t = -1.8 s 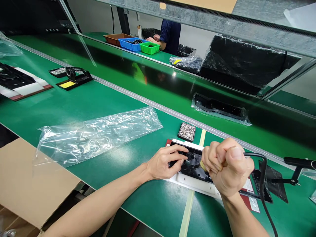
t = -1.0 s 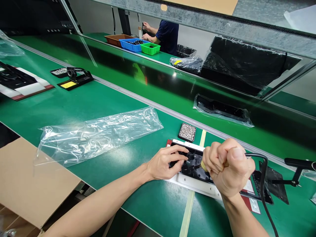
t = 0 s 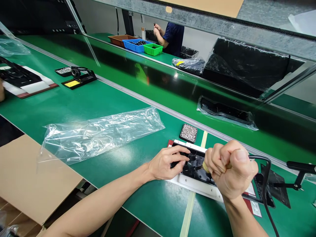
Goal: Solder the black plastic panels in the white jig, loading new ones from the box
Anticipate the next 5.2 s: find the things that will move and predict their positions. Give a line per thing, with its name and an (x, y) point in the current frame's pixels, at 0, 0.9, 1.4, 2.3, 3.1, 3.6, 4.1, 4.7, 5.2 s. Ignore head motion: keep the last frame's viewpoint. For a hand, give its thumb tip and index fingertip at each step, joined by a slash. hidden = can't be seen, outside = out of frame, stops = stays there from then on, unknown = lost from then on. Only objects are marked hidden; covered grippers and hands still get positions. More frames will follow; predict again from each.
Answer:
yellow-handled soldering iron: (205, 166) (206, 165) (205, 165) (207, 166) (228, 151) (218, 150) (214, 151) (219, 152) (220, 151)
right hand: (236, 146)/(227, 167) (233, 144)/(226, 165) (233, 144)/(226, 164) (234, 144)/(228, 165) (271, 124)/(260, 145) (248, 126)/(239, 146) (238, 127)/(229, 148) (229, 127)/(221, 145) (227, 127)/(219, 144)

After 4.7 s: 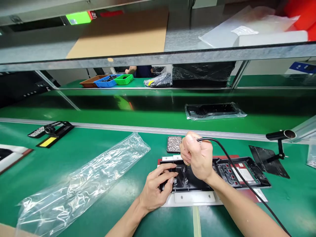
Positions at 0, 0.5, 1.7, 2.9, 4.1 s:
yellow-handled soldering iron: (187, 161) (188, 159) (183, 162) (179, 164) (185, 164)

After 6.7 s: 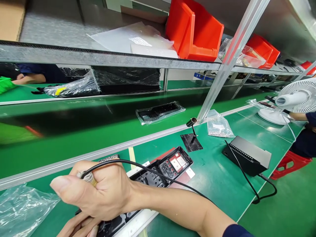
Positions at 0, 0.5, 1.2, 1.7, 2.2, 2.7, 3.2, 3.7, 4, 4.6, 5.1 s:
yellow-handled soldering iron: hidden (89, 178) (91, 199) (70, 215) (73, 214) (74, 213) (72, 214) (70, 215) (70, 216) (72, 214) (74, 214)

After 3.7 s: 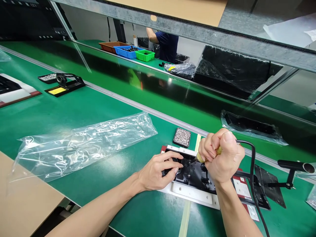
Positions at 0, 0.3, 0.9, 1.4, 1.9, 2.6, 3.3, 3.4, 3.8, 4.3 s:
yellow-handled soldering iron: (201, 157) (200, 157) (199, 156) (199, 157) (196, 156) stops

